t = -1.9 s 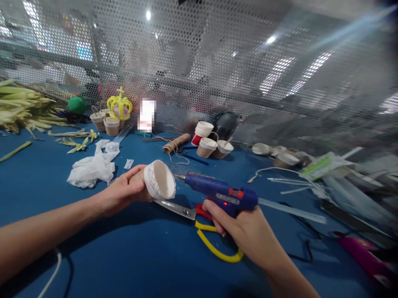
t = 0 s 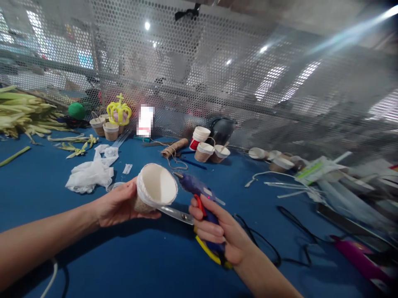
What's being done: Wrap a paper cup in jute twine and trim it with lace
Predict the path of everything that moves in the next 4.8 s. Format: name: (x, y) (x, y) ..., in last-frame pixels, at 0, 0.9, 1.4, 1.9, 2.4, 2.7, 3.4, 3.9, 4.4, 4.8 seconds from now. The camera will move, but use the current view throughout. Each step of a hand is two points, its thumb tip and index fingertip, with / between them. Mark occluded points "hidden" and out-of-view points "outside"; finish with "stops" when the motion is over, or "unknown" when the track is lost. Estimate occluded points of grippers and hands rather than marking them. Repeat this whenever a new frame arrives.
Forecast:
twine-wrapped paper cup with lace trim: (155, 189) (155, 189) (155, 192) (155, 183) (154, 184) (154, 187) (151, 198) (150, 203) (149, 191) (154, 183)
blue hot glue gun: (201, 195) (206, 197) (207, 197) (200, 195) (200, 197) (205, 196) (211, 192) (210, 193) (218, 197) (202, 191)
left hand: (136, 186)/(157, 172) (144, 189)/(156, 177) (143, 192)/(155, 179) (138, 183)/(155, 170) (139, 184)/(155, 169) (142, 189)/(152, 171) (139, 179)/(162, 190) (141, 181)/(161, 200) (139, 171)/(159, 184) (138, 176)/(154, 175)
right hand: (199, 197)/(196, 206) (192, 203)/(195, 222) (194, 204)/(201, 224) (198, 196)/(194, 203) (190, 199)/(188, 219) (191, 202)/(191, 220) (196, 201)/(201, 218) (194, 205)/(201, 220) (201, 206)/(202, 221) (202, 194)/(196, 204)

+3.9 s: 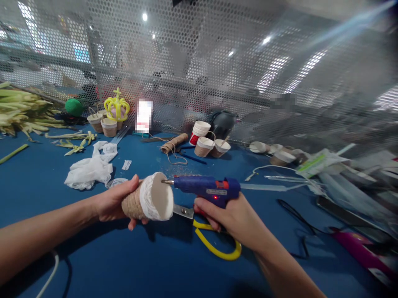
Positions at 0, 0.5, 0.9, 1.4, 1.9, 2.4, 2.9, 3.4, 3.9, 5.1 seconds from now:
twine-wrapped paper cup with lace trim: (149, 199) (147, 186) (153, 178) (153, 179) (153, 179) (153, 177) (153, 179) (150, 175) (150, 174) (147, 169)
blue hot glue gun: (210, 187) (218, 191) (202, 185) (204, 189) (205, 191) (198, 188) (209, 189) (216, 193) (215, 195) (213, 197)
left hand: (139, 176)/(160, 195) (137, 167)/(158, 180) (136, 172)/(153, 170) (138, 175)/(152, 170) (141, 177)/(151, 169) (139, 176)/(151, 168) (141, 178)/(151, 167) (141, 178)/(146, 163) (143, 181)/(147, 163) (142, 177)/(143, 159)
right hand: (194, 200)/(201, 214) (200, 200)/(202, 215) (202, 188)/(195, 198) (192, 190)/(188, 208) (192, 195)/(191, 212) (195, 190)/(190, 203) (195, 195)/(192, 209) (197, 203)/(202, 216) (198, 209)/(198, 215) (200, 212)/(194, 214)

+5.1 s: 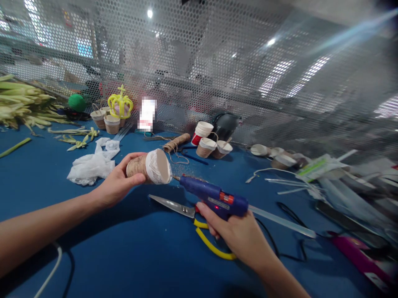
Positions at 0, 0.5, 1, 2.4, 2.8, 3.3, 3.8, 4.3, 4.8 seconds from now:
twine-wrapped paper cup with lace trim: (150, 167) (149, 166) (157, 173) stops
blue hot glue gun: (215, 197) (216, 199) (219, 182) (204, 186) (206, 187) (204, 185) (201, 187) (206, 187) (209, 186)
left hand: (146, 175)/(146, 156) (145, 175)/(145, 156) (141, 173)/(154, 168) (139, 165)/(156, 167) (143, 169)/(152, 165) (140, 166)/(156, 167) (140, 165)/(155, 166) (144, 172)/(150, 164) (142, 170)/(153, 165)
right hand: (202, 211)/(196, 213) (197, 211)/(199, 220) (213, 191)/(203, 197) (195, 189)/(190, 200) (192, 192)/(202, 220) (200, 188)/(195, 198) (194, 191)/(189, 203) (193, 194)/(201, 217) (198, 191)/(199, 209)

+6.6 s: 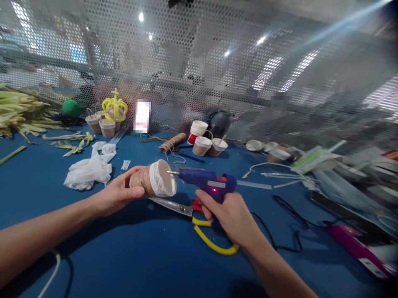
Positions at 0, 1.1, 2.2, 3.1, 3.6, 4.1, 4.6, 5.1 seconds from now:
twine-wrapped paper cup with lace trim: (154, 180) (153, 180) (156, 186) (158, 190) (154, 183) (154, 184) (154, 184) (155, 187)
blue hot glue gun: (209, 182) (197, 181) (209, 181) (211, 181) (217, 177) (197, 180) (201, 184) (201, 183)
left hand: (143, 189)/(153, 170) (149, 198)/(152, 168) (150, 204)/(155, 177) (151, 210)/(156, 180) (153, 204)/(155, 174) (154, 207)/(156, 174) (154, 204)/(154, 176) (153, 208)/(155, 178)
right hand: (194, 189)/(206, 215) (194, 187)/(193, 199) (197, 190)/(211, 211) (198, 193)/(217, 215) (204, 185)/(200, 194) (191, 188)/(188, 199) (190, 192)/(196, 208) (191, 193)/(204, 211)

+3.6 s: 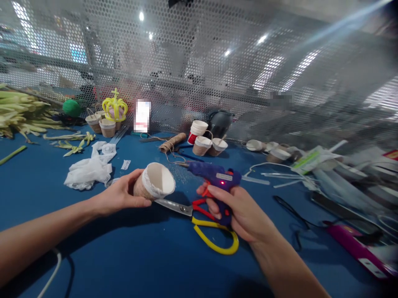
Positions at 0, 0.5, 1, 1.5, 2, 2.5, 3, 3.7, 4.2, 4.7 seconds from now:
blue hot glue gun: (217, 176) (197, 180) (201, 183) (201, 183) (214, 181) (211, 184) (211, 185) (214, 181) (214, 183) (212, 185)
left hand: (153, 203)/(155, 173) (153, 206)/(155, 173) (154, 204)/(154, 175) (153, 208)/(155, 178) (148, 204)/(157, 180) (149, 203)/(156, 179) (148, 200)/(155, 177) (141, 197)/(155, 176) (143, 199)/(154, 178) (144, 201)/(152, 177)
right hand: (204, 185)/(200, 193) (190, 188)/(187, 199) (189, 192)/(196, 208) (191, 192)/(203, 210) (202, 191)/(202, 199) (200, 194)/(211, 208) (201, 195)/(214, 210) (202, 191)/(201, 202) (202, 193)/(207, 209) (203, 198)/(218, 220)

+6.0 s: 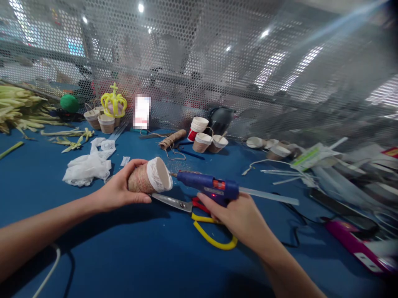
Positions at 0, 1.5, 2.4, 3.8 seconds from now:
blue hot glue gun: (210, 185) (209, 187) (213, 176) (207, 179)
left hand: (152, 197)/(149, 166) (150, 189)/(145, 160) (149, 188)/(149, 163) (150, 198)/(151, 171)
right hand: (203, 193)/(198, 193) (204, 199)/(197, 194) (201, 184)/(198, 196) (195, 189)/(207, 208)

